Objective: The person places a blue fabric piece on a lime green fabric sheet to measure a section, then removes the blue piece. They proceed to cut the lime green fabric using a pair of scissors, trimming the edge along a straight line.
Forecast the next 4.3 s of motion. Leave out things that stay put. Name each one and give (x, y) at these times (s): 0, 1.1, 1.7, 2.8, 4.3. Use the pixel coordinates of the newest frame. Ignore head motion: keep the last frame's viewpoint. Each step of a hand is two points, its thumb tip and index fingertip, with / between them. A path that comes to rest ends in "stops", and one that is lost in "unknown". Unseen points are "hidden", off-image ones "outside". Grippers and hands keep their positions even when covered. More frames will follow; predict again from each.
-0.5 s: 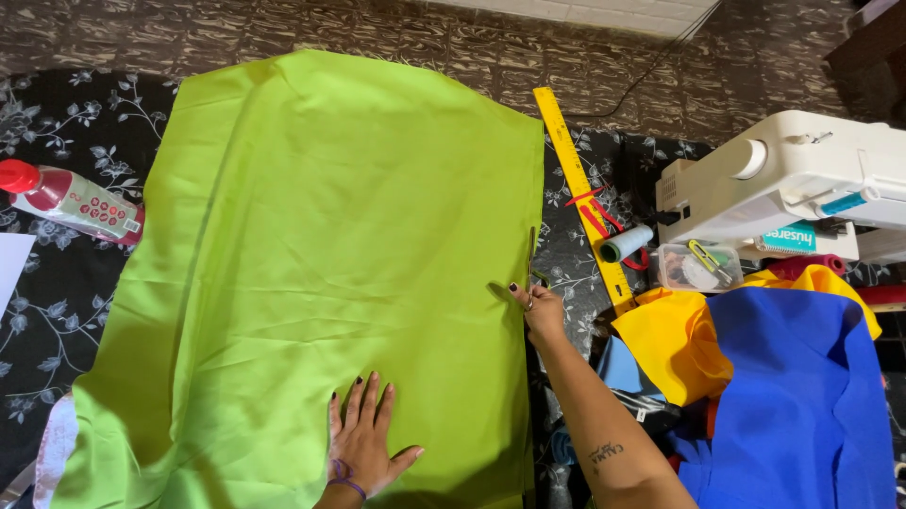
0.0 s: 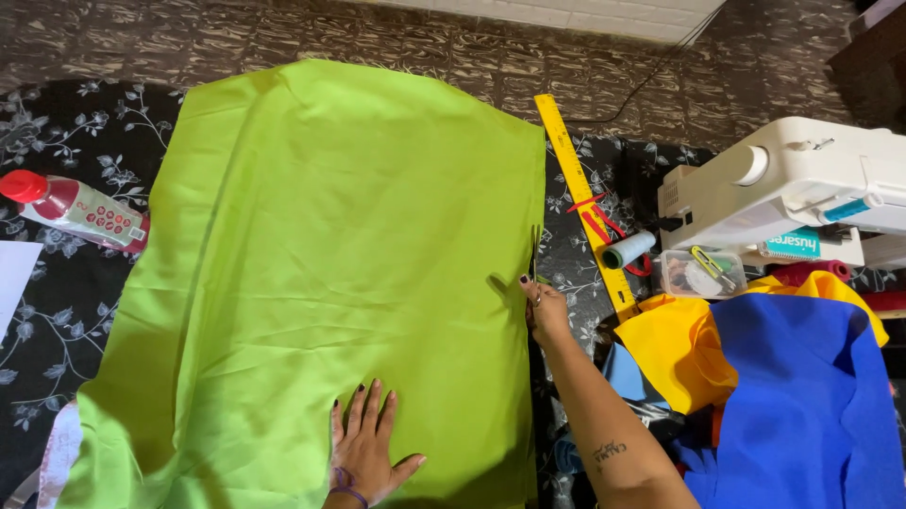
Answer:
metal scissors: (534, 263) (533, 250) (535, 242) (534, 227) (533, 209)
right hand: (522, 277)/(538, 302) (515, 264)/(529, 283) (521, 254)/(545, 279) (518, 238)/(541, 262) (520, 217)/(542, 239)

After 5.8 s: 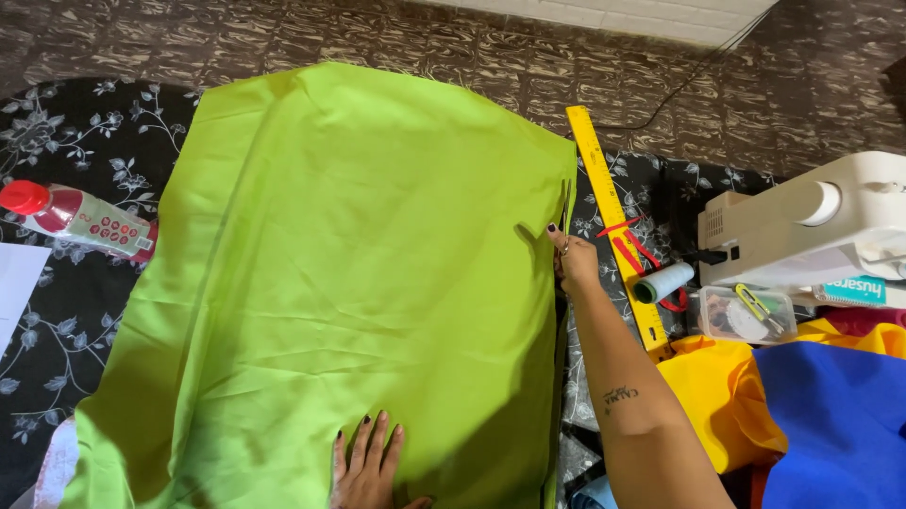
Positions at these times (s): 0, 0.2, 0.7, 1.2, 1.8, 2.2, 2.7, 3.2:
metal scissors: (563, 218) (563, 215) (562, 217) (562, 221) (534, 438) outside outside outside
lime green fabric sheet: (355, 294) (355, 294) (355, 294) (355, 294) (355, 294) (374, 331) (372, 339) (381, 332)
left hand: (428, 502)/(398, 426) (429, 502)/(398, 425) (432, 503)/(398, 427) (432, 505)/(397, 428) outside/(385, 445) (369, 504)/(337, 458) outside outside
right hand: (549, 226)/(572, 253) (549, 223)/(575, 250) (546, 226)/(567, 247) (544, 231)/(558, 250) (519, 479)/(540, 461) outside outside outside

